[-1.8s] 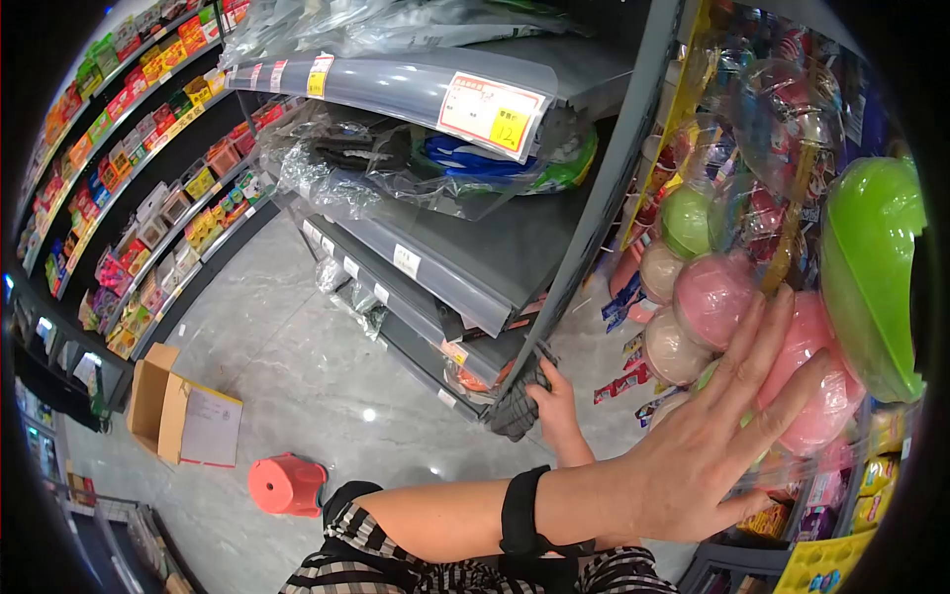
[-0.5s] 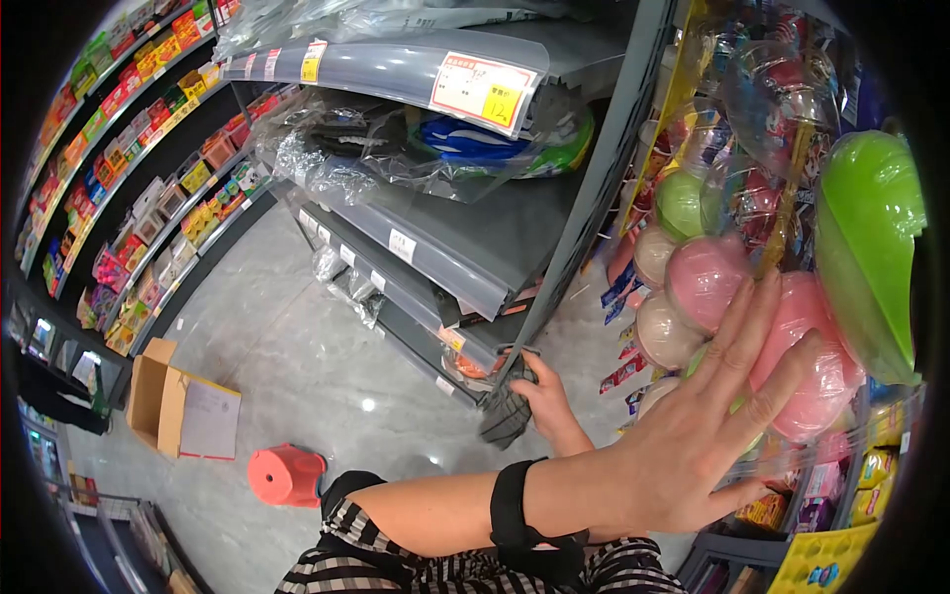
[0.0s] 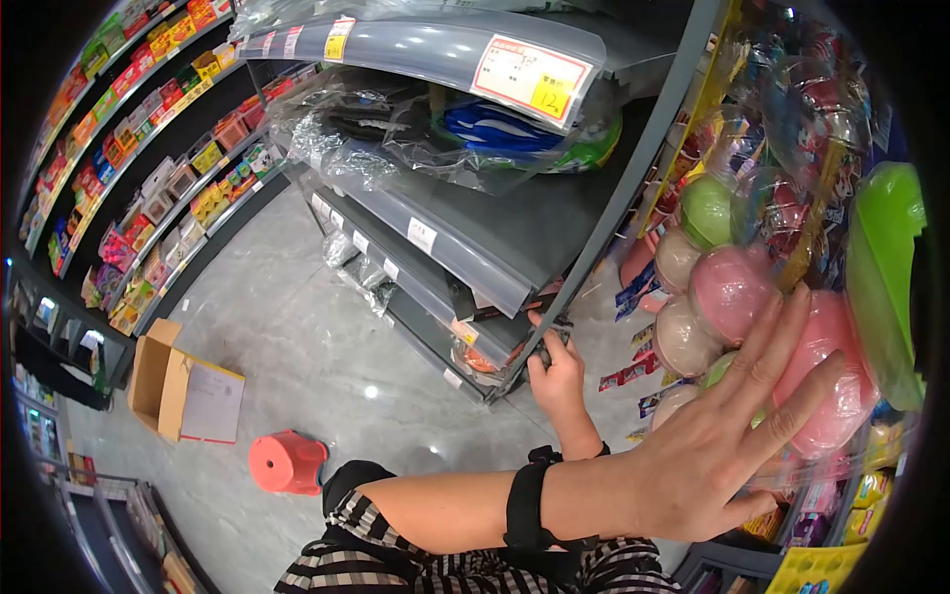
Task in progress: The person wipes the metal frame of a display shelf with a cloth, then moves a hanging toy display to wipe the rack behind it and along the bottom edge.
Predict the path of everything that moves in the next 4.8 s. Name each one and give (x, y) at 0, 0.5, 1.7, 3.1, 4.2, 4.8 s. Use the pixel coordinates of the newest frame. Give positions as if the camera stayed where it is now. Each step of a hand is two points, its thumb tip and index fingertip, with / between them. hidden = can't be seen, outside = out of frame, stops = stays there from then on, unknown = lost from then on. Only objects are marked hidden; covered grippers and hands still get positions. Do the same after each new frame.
dark gray checked cloth: (546, 343) (532, 426) (523, 423) (555, 341) (574, 308) (575, 304)
left hand: (759, 482)/(837, 344) (757, 491)/(836, 354) (750, 449)/(821, 363) (746, 459)/(748, 328) (730, 456)/(763, 380) (728, 445)/(762, 378)
right hand: (537, 356)/(539, 319) (550, 396)/(561, 374) (539, 396)/(547, 373) (572, 324)/(583, 297) (578, 303)/(587, 274) (578, 311)/(584, 286)

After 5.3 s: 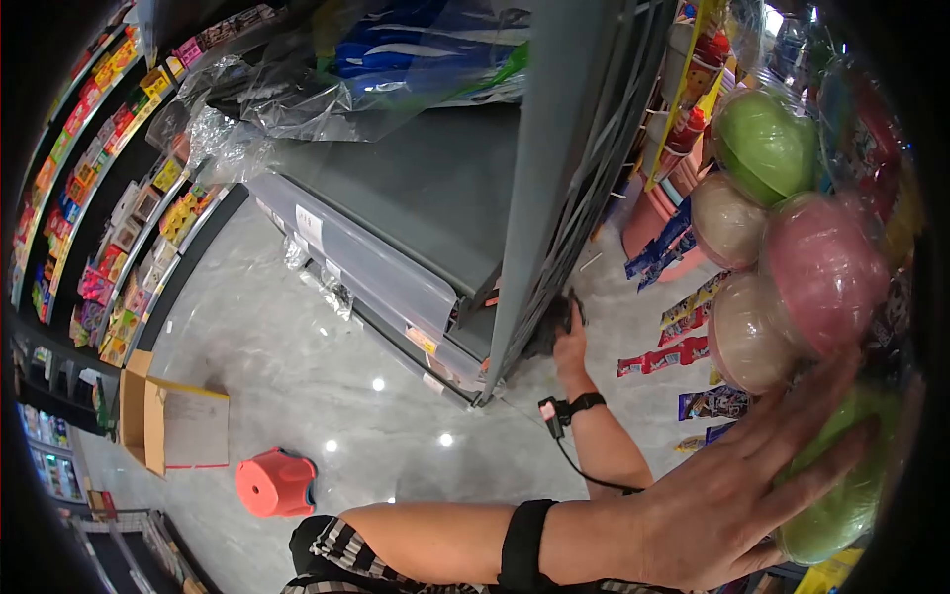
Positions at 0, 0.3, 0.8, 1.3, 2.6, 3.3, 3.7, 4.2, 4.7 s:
dark gray checked cloth: (549, 325) (556, 312) (554, 334) hidden (533, 377) (531, 357) (535, 357) (527, 365) (525, 369)
hanging display of plastic toy eggs: (821, 275) (814, 272) (813, 271) (798, 269) (814, 273) (811, 273) stops
left hand: (783, 521)/(857, 440) (779, 504)/(855, 437) (757, 518)/(846, 425) (747, 505)/(826, 415) (740, 535)/(836, 424) (732, 539)/(832, 421) (742, 546)/(841, 446) (742, 542)/(841, 441) (726, 536)/(828, 426)
right hand: (560, 325)/(571, 297) (568, 307)/(576, 280) (556, 328)/(562, 302) (555, 327)/(556, 304) (545, 363)/(558, 341) (535, 360)/(546, 333) (549, 331)/(559, 308) (537, 353)/(544, 326) (531, 349)/(533, 330)

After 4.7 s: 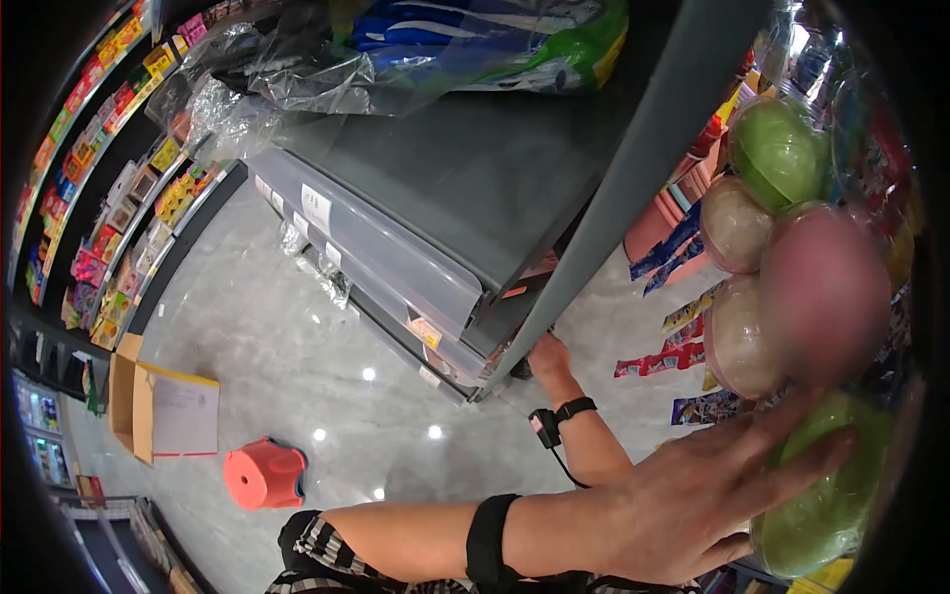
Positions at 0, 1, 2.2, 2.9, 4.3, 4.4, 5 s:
dark gray checked cloth: (522, 365) (550, 335) (547, 416) (549, 334) (524, 372) (520, 375) (511, 384)
hanging display of plastic toy eggs: (824, 291) (835, 290) (844, 302) (848, 305) (842, 309) (842, 304) (840, 311)
left hand: (733, 541)/(839, 436) (746, 530)/(838, 426) (743, 545)/(847, 433) (744, 547)/(849, 433) (745, 559)/(855, 450) (751, 555)/(858, 444) (744, 563)/(854, 448)
right hand: (529, 345)/(532, 326) (551, 338)/(555, 300) (562, 407)/(553, 393) (561, 315)/(564, 298) (541, 335)/(540, 313) (530, 343)/(530, 323) (527, 349)/(522, 332)

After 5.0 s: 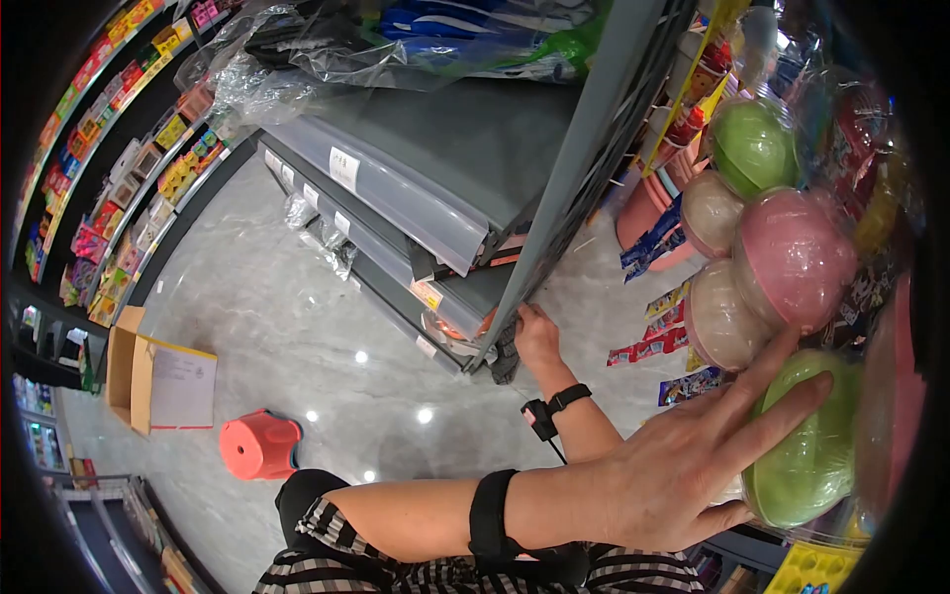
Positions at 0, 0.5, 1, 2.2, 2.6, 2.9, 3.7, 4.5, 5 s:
dark gray checked cloth: (505, 353) (506, 349) (501, 363) (506, 339) (507, 340) (521, 343) (506, 334) (506, 346) (500, 377)
right hand: (520, 320)/(517, 304) (520, 327)/(517, 317) (502, 346)/(503, 324) (520, 317)/(515, 298) (520, 342)/(516, 320) (551, 319)/(553, 294) (532, 313)/(523, 290) (511, 364)/(505, 339) (506, 354)/(498, 330)

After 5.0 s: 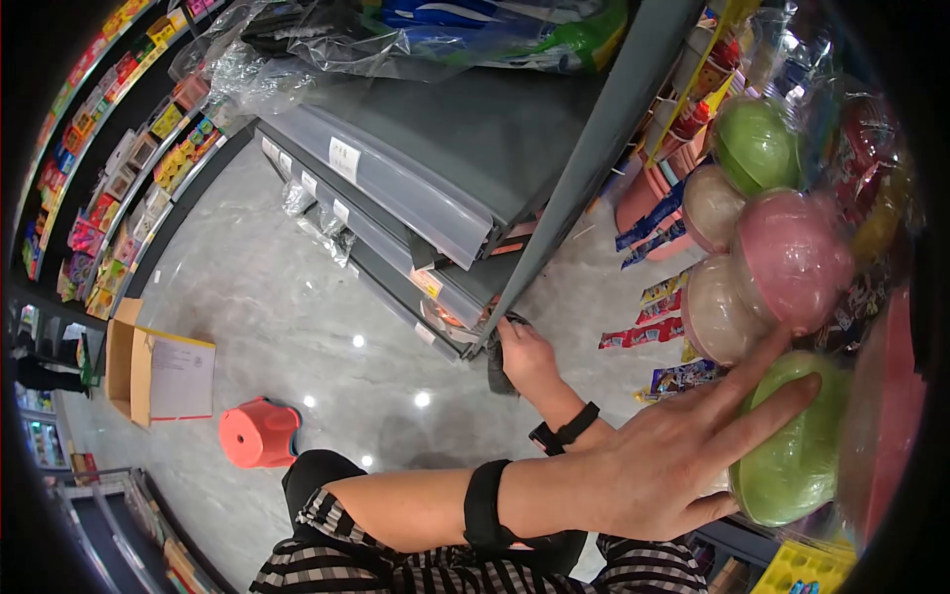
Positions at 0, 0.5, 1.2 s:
dark gray checked cloth: (499, 364) (496, 339) (503, 336)
left hand: (716, 499)/(805, 375) (719, 490)/(803, 375) (721, 469)/(796, 368)
right hand: (505, 341)/(497, 317) (496, 341)/(489, 328) (517, 320)/(517, 299)

